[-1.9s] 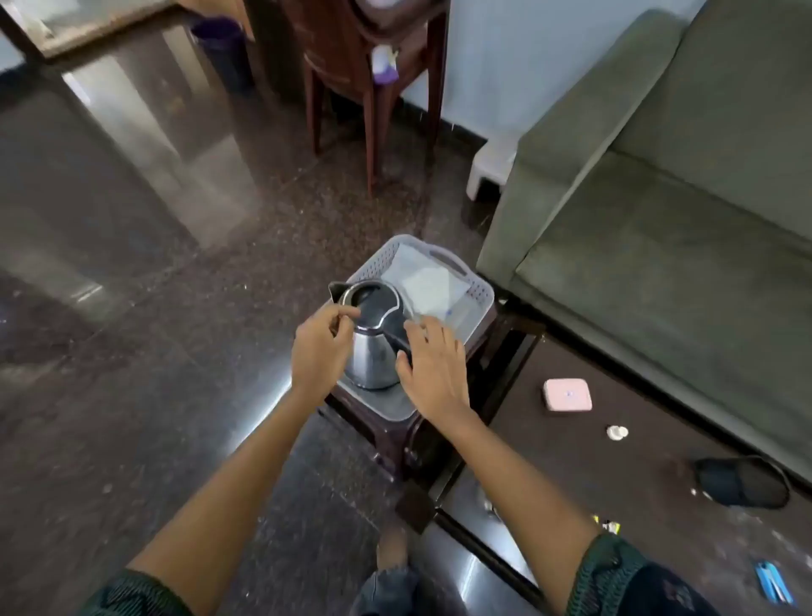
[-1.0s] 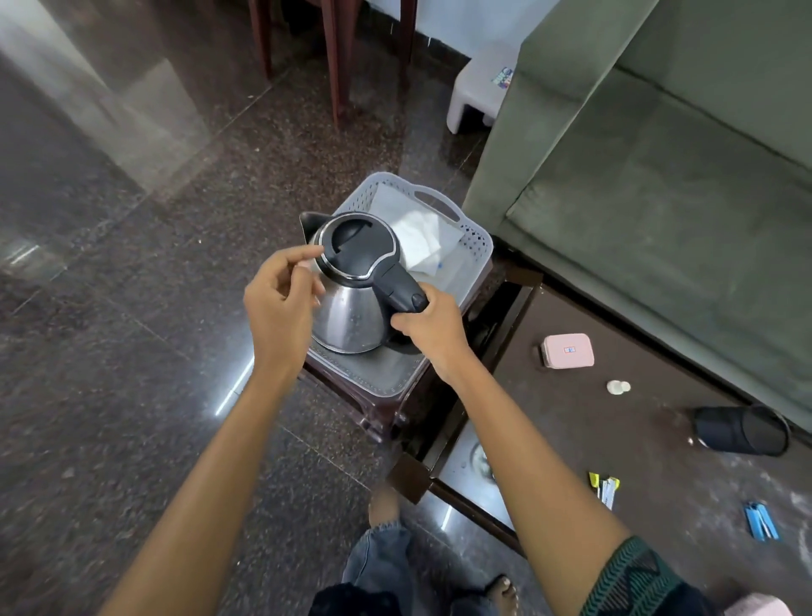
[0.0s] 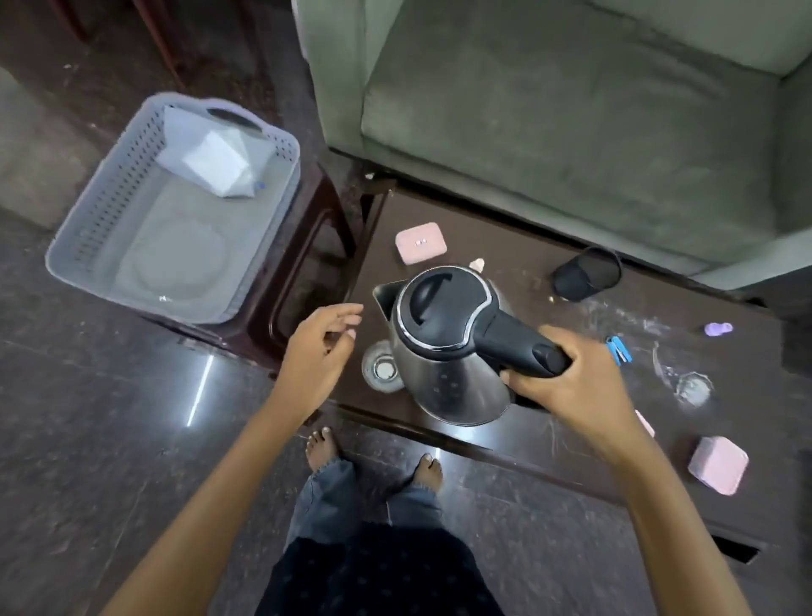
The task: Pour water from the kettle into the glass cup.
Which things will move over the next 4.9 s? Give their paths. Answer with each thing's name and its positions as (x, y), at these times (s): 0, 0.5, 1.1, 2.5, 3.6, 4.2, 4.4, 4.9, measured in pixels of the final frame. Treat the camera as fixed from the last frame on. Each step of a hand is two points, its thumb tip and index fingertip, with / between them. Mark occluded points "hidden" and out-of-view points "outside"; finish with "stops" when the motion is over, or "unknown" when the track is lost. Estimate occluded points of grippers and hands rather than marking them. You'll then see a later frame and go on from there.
steel electric kettle with black lid: (450, 345) (468, 388) (458, 384) stops
left hand: (353, 330)/(367, 305) (405, 400)/(375, 334) (397, 392)/(382, 332) stops
right hand: (505, 379)/(536, 376) (495, 410)/(530, 413) (463, 396)/(494, 388) (455, 386)/(488, 384) (454, 385)/(480, 377) stops

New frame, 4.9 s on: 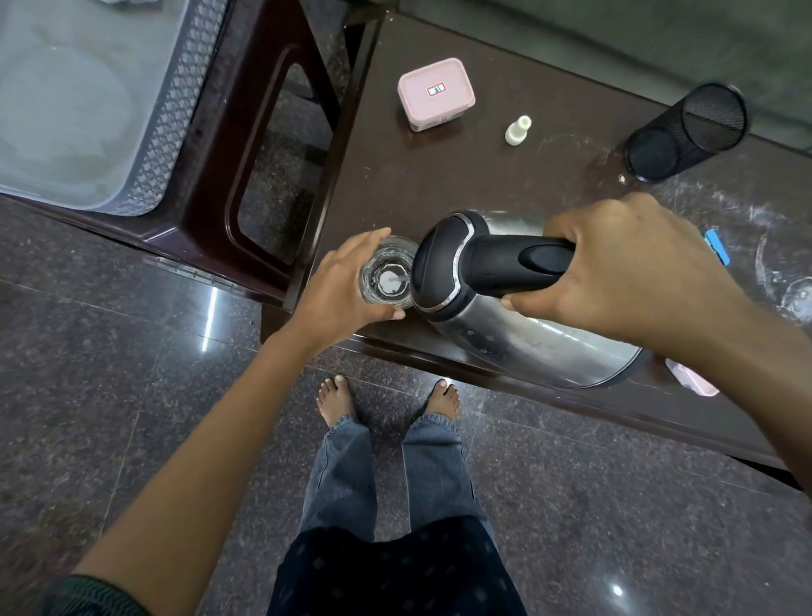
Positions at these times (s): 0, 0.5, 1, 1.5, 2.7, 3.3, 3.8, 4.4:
steel electric kettle with black lid: (518, 297) (518, 298) (520, 298) (533, 290) (553, 297) (542, 295) (540, 294) (540, 303)
right hand: (506, 296)/(549, 280) (506, 295)/(550, 278) (501, 295)/(560, 280) (508, 287)/(572, 270) (529, 293)/(592, 274) (514, 291)/(573, 268) (511, 285)/(575, 264) (513, 293)/(570, 272)

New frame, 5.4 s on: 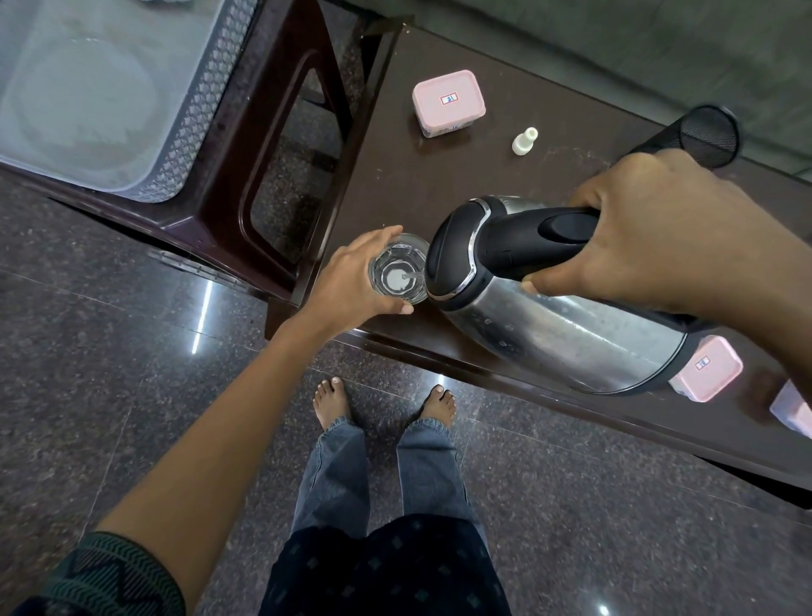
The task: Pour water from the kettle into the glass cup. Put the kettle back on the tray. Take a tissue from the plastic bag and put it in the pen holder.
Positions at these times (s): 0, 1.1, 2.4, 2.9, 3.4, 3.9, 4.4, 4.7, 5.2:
steel electric kettle with black lid: (551, 291) (549, 294) (492, 224) outside outside outside (201, 27) stops
left hand: (414, 312)/(398, 228) (414, 312)/(396, 225) (395, 253)/(375, 181) outside outside outside outside outside outside
right hand: (521, 280)/(582, 258) (518, 282)/(578, 261) (556, 237)/(610, 188) outside outside outside outside outside outside

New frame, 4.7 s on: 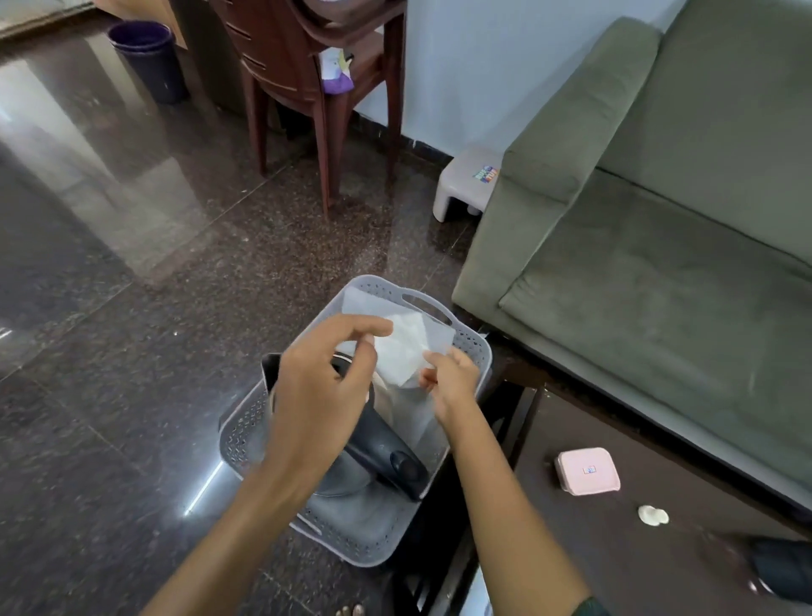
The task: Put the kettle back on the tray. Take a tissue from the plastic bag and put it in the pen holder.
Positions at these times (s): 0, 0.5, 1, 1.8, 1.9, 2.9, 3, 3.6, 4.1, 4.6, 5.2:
clear plastic bag with blue zip: (401, 340) (697, 488) outside (677, 601) (677, 593) (700, 597) (696, 594) (664, 585) (650, 572) (654, 589) (637, 580)
white tissue: hidden hidden hidden hidden hidden hidden hidden (659, 581) outside outside outside
left hand: (366, 335)/(394, 327) (763, 584)/(695, 504) outside (691, 602)/(697, 592) outside outside outside outside (717, 604)/(716, 606) outside outside
right hand: (423, 356)/(432, 347) (728, 568)/(743, 554) outside outside outside (717, 596)/(727, 607) (705, 592)/(680, 604) (696, 584)/(707, 594) outside outside outside

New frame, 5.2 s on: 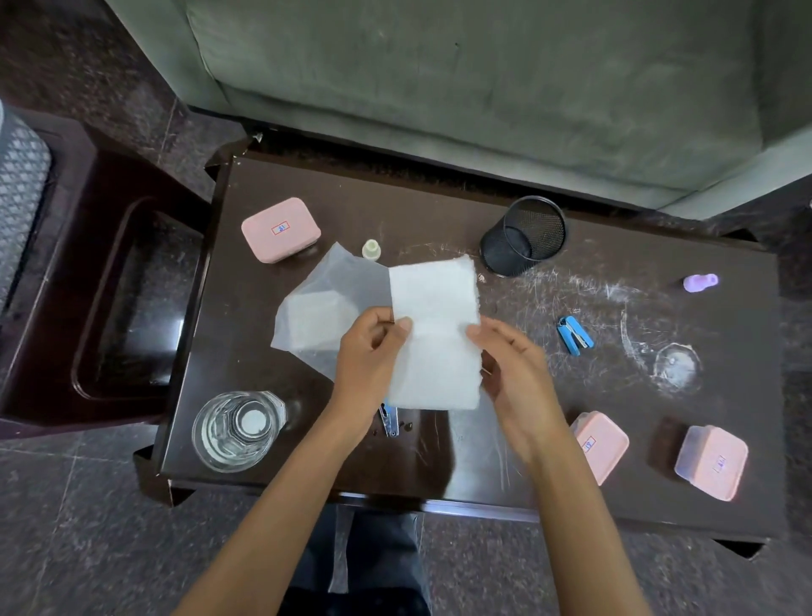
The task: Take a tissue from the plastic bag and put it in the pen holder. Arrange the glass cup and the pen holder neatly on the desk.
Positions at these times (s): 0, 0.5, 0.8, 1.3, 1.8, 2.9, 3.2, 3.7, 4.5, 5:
clear plastic bag with blue zip: (336, 318) (336, 318) (336, 318) (336, 318) (336, 318) (336, 318) (336, 318) (336, 318) (355, 319) (290, 329)
white tissue: (434, 333) (463, 317) (465, 316) (469, 322) (471, 329) (529, 288) (596, 213) (547, 216) stops
left hand: (408, 316)/(408, 315) (467, 309)/(462, 316) (451, 314)/(463, 320) (446, 315)/(459, 317) (463, 314)/(471, 318) (455, 287)/(479, 288) (438, 271)/(457, 257) (454, 278)/(473, 267) (275, 370)/(291, 351) (290, 440)/(259, 379)
right hand: (465, 329)/(457, 323) (465, 332)/(457, 316) (460, 324)/(463, 318) (489, 319)/(482, 311) (482, 326)/(496, 321) (579, 288)/(570, 273) (652, 208)/(637, 188) (580, 215)/(576, 187) (395, 325)/(428, 297) (348, 336)/(372, 288)

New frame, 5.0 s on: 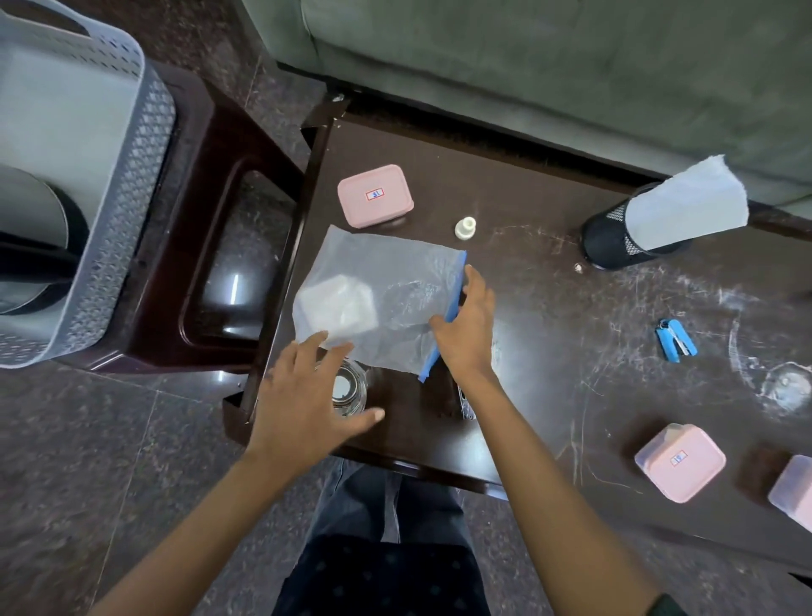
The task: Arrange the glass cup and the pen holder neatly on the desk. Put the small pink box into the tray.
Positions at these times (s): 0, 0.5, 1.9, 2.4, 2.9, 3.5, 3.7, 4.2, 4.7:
clear glass cup: (343, 387) (351, 406) (613, 281) (613, 282) (610, 280) stops
white tissue: (685, 206) (685, 206) (718, 279) (720, 281) (724, 283) stops
black mesh pen holder: (622, 234) (622, 234) (658, 305) (662, 302) (668, 303) (662, 306) stops
small pink box: (374, 196) (374, 196) (374, 196) (374, 196) (374, 196) (374, 196) (374, 196) (386, 196) (607, 375)
left hand: (386, 413)/(352, 347) (349, 462)/(371, 381) (598, 313)/(629, 242) (610, 327)/(618, 220) (611, 323)/(604, 233) (575, 315)/(554, 226) (463, 244)/(460, 203) (379, 228)/(365, 166) (600, 412)/(599, 336)
right hand: (437, 315)/(466, 269) (512, 364)/(530, 335) (634, 309)/(705, 283) (639, 311)/(695, 287) (645, 311)/(701, 290) (652, 372)/(684, 360) (549, 397)/(544, 382) (511, 387)/(502, 371) (639, 466)/(705, 418)

